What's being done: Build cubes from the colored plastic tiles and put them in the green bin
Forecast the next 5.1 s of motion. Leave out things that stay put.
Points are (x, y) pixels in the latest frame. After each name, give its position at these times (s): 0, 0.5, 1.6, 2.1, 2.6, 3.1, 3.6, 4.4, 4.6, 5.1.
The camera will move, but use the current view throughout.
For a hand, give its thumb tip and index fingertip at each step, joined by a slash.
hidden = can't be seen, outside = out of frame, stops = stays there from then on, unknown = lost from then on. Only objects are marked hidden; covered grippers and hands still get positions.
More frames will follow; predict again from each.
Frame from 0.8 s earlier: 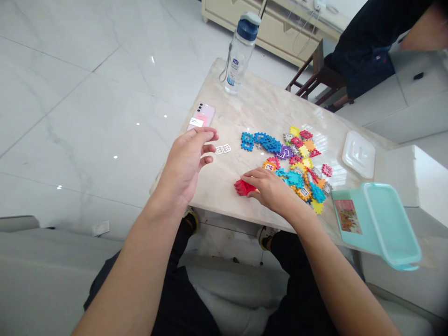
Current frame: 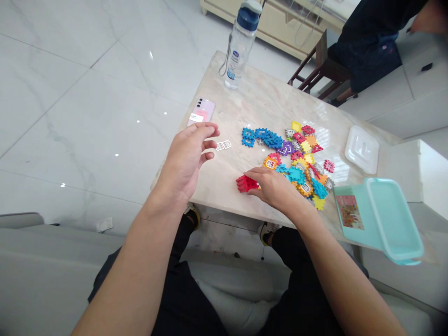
red square tile: (274, 158) (274, 158) (274, 158) (274, 158) (274, 158) (286, 156) (278, 160) (273, 164) (268, 171) (272, 163)
left hand: (220, 129)/(217, 131) (230, 133)/(225, 133) (279, 146)/(267, 142) (278, 152)/(264, 150) (260, 145)/(249, 146) (271, 151)/(261, 150) (285, 159)/(275, 161) (268, 162)/(265, 169) (267, 162)/(264, 171) (274, 166)/(264, 170)
right hand: (247, 187)/(243, 183) (242, 192)/(247, 180) (317, 172)/(316, 164) (297, 155)/(294, 152) (275, 161)/(272, 150) (291, 158)/(287, 152) (281, 170)/(277, 166) (263, 177)/(268, 148) (260, 183)/(260, 157) (261, 174)/(266, 154)

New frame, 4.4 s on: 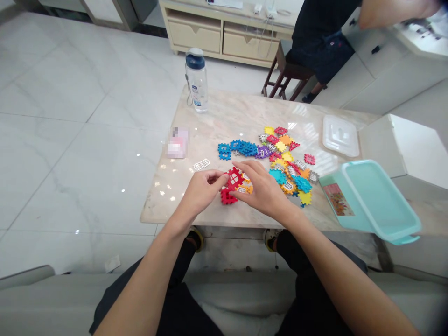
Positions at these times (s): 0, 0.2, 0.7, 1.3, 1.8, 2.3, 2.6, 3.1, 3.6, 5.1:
red square tile: (235, 177) (232, 185) (236, 176) (233, 195) (228, 196) (227, 196) (229, 195) (235, 193) stops
red square tile: (309, 160) (309, 160) (309, 160) (309, 160) (309, 160) (309, 160) (309, 160) (309, 160) (309, 155) (245, 180)
left hand: (231, 176)/(233, 182) (231, 177)/(232, 184) (237, 179)/(233, 183) (214, 166)/(215, 168) (210, 168)/(212, 166) (209, 168)/(210, 166) (207, 166)/(208, 164) (216, 163)/(211, 161) (225, 160)/(220, 159) (249, 176)/(240, 181)
right hand: (233, 190)/(229, 164) (230, 196)/(224, 174) (232, 187)/(232, 168) (235, 203)/(231, 190) (230, 203)/(229, 198) (231, 203)/(231, 198) (231, 202)/(230, 195) (254, 169)/(256, 148) (295, 155)/(301, 148) (242, 189)/(241, 172)

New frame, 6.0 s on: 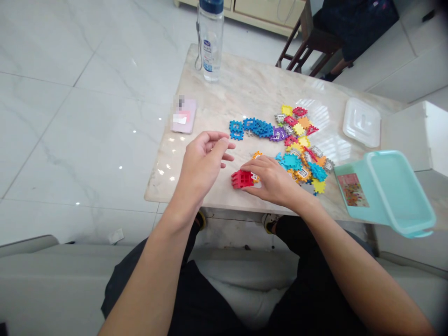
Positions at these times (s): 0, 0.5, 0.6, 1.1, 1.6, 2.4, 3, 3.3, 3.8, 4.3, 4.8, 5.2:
red square tile: (290, 120) (290, 120) (290, 120) (290, 120) (289, 116) (270, 165) (260, 161) (250, 178) (245, 179) (246, 179) (245, 175) (245, 175)
left hand: (229, 139)/(231, 140) (228, 140)/(230, 139) (228, 140)/(230, 140) (232, 137)/(229, 137) (241, 125)/(233, 129) (282, 158)/(269, 160) (265, 152)/(253, 156) (228, 134)/(225, 137) (222, 138)/(220, 135) (224, 139)/(223, 136) (225, 126)/(219, 123) (168, 232)/(159, 217)
right hand: (243, 185)/(239, 175) (241, 186)/(238, 175) (243, 186)/(239, 175) (241, 187)/(237, 171) (293, 118)/(296, 114) (278, 175)/(273, 144) (256, 168)/(254, 149) (248, 187)/(242, 169) (245, 188)/(238, 175) (245, 186)/(237, 174) (245, 190)/(238, 159) (349, 238)/(347, 218)

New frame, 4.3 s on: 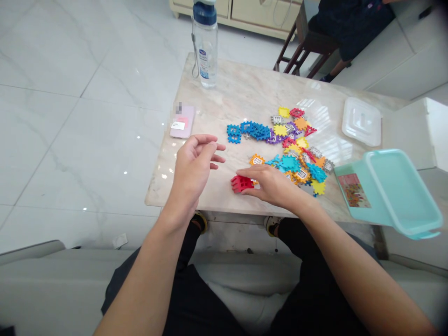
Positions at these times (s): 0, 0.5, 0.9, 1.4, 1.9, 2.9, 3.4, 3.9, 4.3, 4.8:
red square tile: (288, 142) (288, 142) (288, 142) (288, 142) (288, 142) (288, 142) (288, 139) (299, 142) (303, 215) (303, 243)
left hand: (217, 144)/(217, 141) (218, 131)/(213, 129) (166, 236)/(158, 221) outside/(134, 288) (303, 327)/(289, 288) outside unknown
right hand: (242, 189)/(234, 178) (242, 193)/(235, 162) (348, 240)/(345, 219) (365, 320)/(399, 300) (353, 324)/(394, 309) (346, 203)/(331, 197) (282, 141)/(287, 133) (293, 138)/(296, 142) (308, 208)/(289, 195) (312, 281)/(284, 228)

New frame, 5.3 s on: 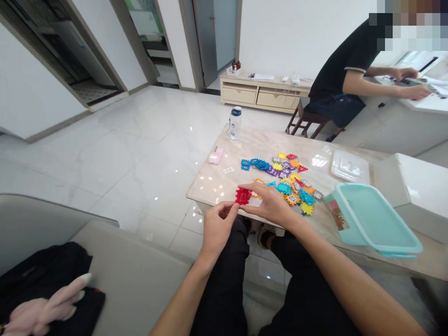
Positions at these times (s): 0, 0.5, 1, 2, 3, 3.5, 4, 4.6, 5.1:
red square tile: (243, 195) (250, 188) (247, 189) (245, 188) (245, 188) (245, 188) (245, 188) hidden hidden
red square tile: (292, 157) (292, 157) (292, 157) (292, 157) (290, 152) (288, 163) (253, 187) (249, 187) (248, 188)
left hand: (238, 204)/(239, 205) (229, 232)/(232, 223) (225, 230)/(228, 221) (227, 223)/(228, 217) unknown
right hand: (242, 205)/(238, 187) (249, 194)/(248, 186) (246, 195)/(246, 188) (251, 195)/(254, 179) (288, 154)/(290, 153) (286, 168)/(286, 153) (252, 194)/(245, 179) (248, 194)/(243, 181) (246, 194)/(242, 185)

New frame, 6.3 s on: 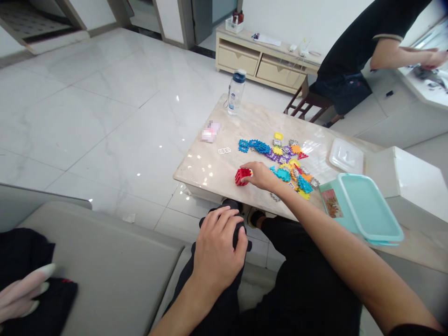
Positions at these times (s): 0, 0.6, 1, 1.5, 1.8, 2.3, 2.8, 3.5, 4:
stack of red tiles: (242, 177) (242, 177) (242, 177) (243, 178) (241, 182) (240, 188) (237, 191) (231, 196) (314, 274)
left hand: (240, 228)/(246, 223) (238, 227)/(244, 222) (243, 227)/(249, 221) (261, 234)/(266, 225) (224, 210)/(219, 206) (238, 186)/(237, 187) (235, 187)/(237, 189) (226, 190)/(232, 195) (348, 326)/(302, 241)
right hand: (242, 179)/(239, 169) (244, 180)/(240, 170) (242, 182)/(240, 166) (246, 174)/(245, 173) (242, 180)/(242, 179) (241, 186)/(242, 185) (236, 190)/(246, 190) (243, 201)/(250, 202) (344, 333)/(335, 248)

